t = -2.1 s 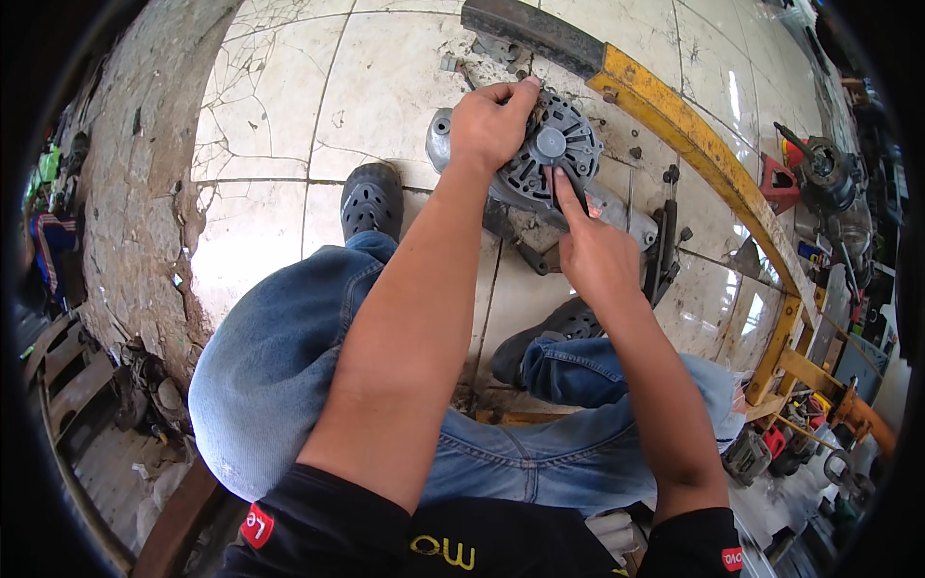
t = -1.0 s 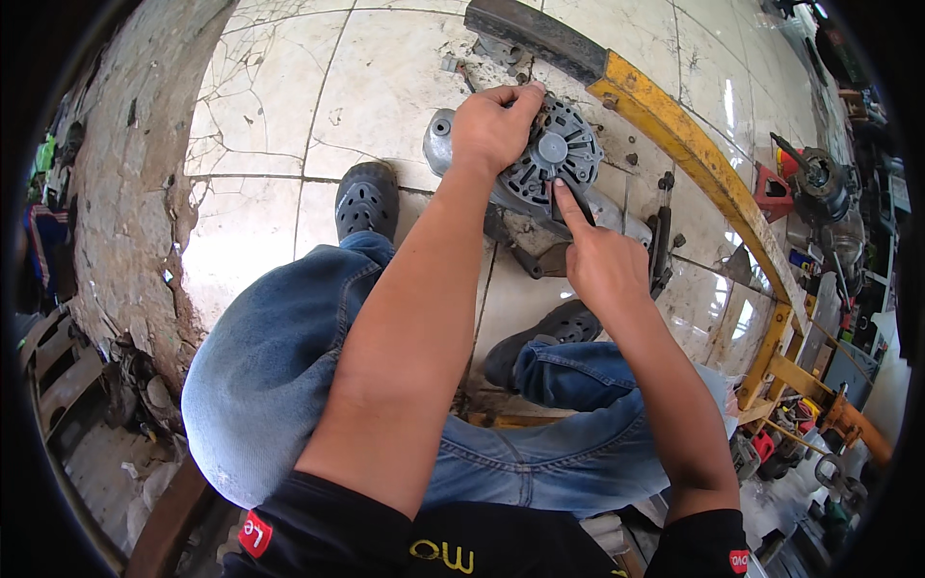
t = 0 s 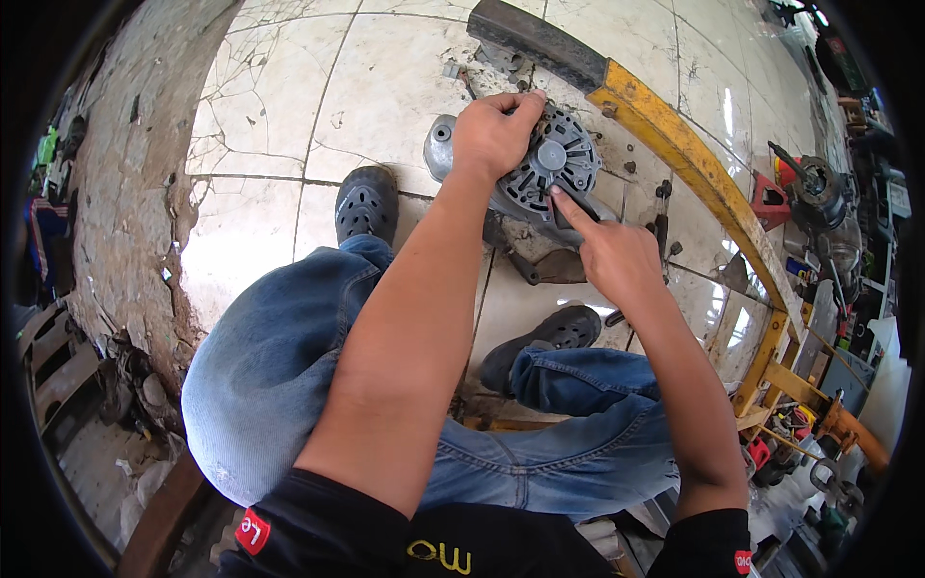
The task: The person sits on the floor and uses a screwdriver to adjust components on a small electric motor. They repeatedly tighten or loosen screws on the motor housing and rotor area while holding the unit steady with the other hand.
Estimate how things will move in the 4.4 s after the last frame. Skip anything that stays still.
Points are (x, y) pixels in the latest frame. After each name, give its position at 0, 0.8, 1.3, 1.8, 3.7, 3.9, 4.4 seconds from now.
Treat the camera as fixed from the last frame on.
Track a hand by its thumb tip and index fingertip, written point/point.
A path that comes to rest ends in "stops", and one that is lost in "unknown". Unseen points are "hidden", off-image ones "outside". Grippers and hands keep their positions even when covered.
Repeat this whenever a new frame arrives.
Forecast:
left hand: (543, 95)/(525, 111) (543, 94)/(526, 109) (543, 96)/(527, 110) (538, 95)/(523, 110) (533, 122)/(521, 110) stops
right hand: (592, 240)/(554, 192) (590, 253)/(572, 192) (578, 244)/(565, 182) (586, 240)/(572, 182) (573, 222)/(574, 164) (578, 220)/(577, 160) (583, 219)/(577, 164)

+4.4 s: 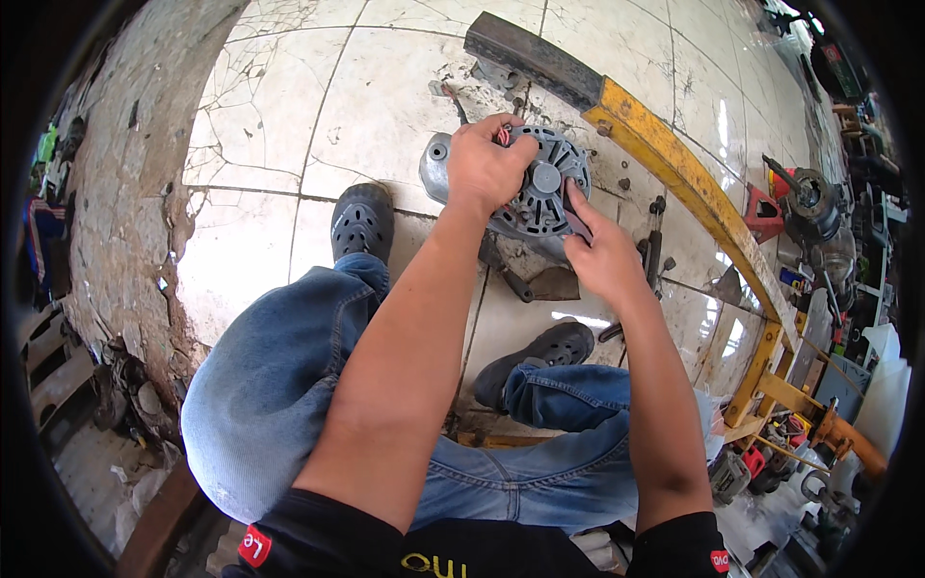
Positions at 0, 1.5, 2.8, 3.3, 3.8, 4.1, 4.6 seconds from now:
round grey slotted electric motor: (542, 179) (543, 179) (542, 179) (543, 179) (535, 173) (538, 177) (550, 210)
folded strip of reddish sandpaper: (575, 218) (566, 182) (567, 185) (598, 205) (616, 236) (618, 236) (604, 229)
left hand: (528, 143)/(518, 130) (529, 144)/(517, 131) (529, 142)/(516, 131) (530, 140)/(516, 128) (528, 148)/(512, 122) (531, 154)/(516, 127) (555, 181)/(545, 150)
right hand: (575, 239)/(570, 183) (561, 207)/(572, 185) (563, 213)/(571, 189) (605, 231)/(594, 236) (630, 251)/(626, 244) (635, 232)/(629, 224) (609, 210)/(608, 215)

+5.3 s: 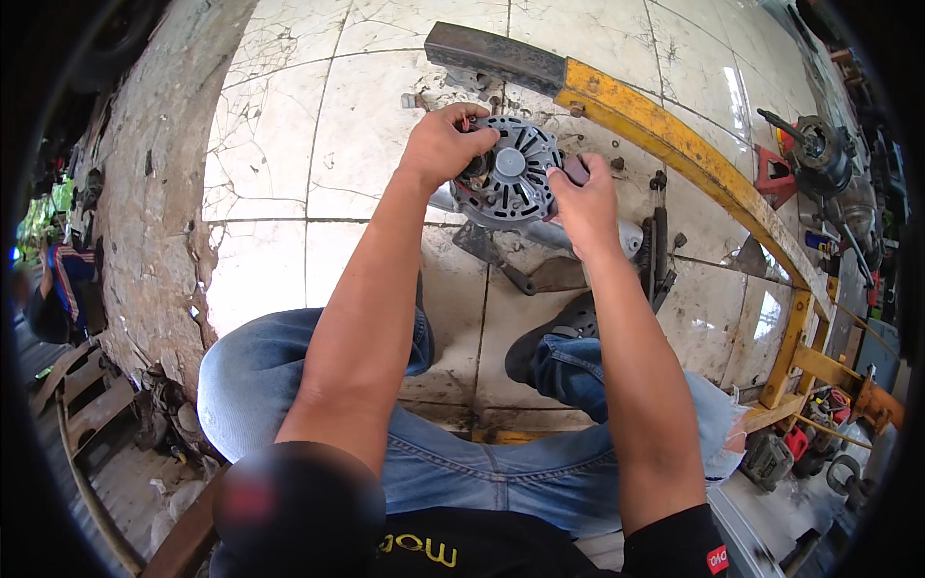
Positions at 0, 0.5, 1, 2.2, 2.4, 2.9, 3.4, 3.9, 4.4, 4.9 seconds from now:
round grey slotted electric motor: (509, 168) (507, 176) (508, 181) (507, 230) (511, 232) (511, 229) (515, 236) (523, 233) stops
folded strip of reddish sandpaper: (572, 171) (565, 169) (566, 172) (572, 228) (584, 244) (579, 239) (562, 231) (557, 229) (555, 221) (565, 226)
long silver metal casing cover: (528, 217) (528, 217) (519, 214) (520, 249) stops
left hand: (495, 134)/(483, 118) (408, 137)/(399, 138) (433, 162)/(425, 154) (497, 222)/(449, 204) (494, 205)/(449, 203) (481, 214)/(451, 197) (479, 204)/(476, 191) (479, 202)/(482, 192) (484, 192)/(491, 185) (495, 190)/(498, 188)
right hand: (551, 170)/(564, 165) (545, 165)/(555, 154) (543, 168)/(553, 160) (552, 237)/(564, 216) (573, 257)/(585, 229) (561, 252)/(568, 240) (554, 238)/(562, 210) (552, 234)/(561, 213) (547, 225)/(556, 216) (555, 226)/(562, 227)

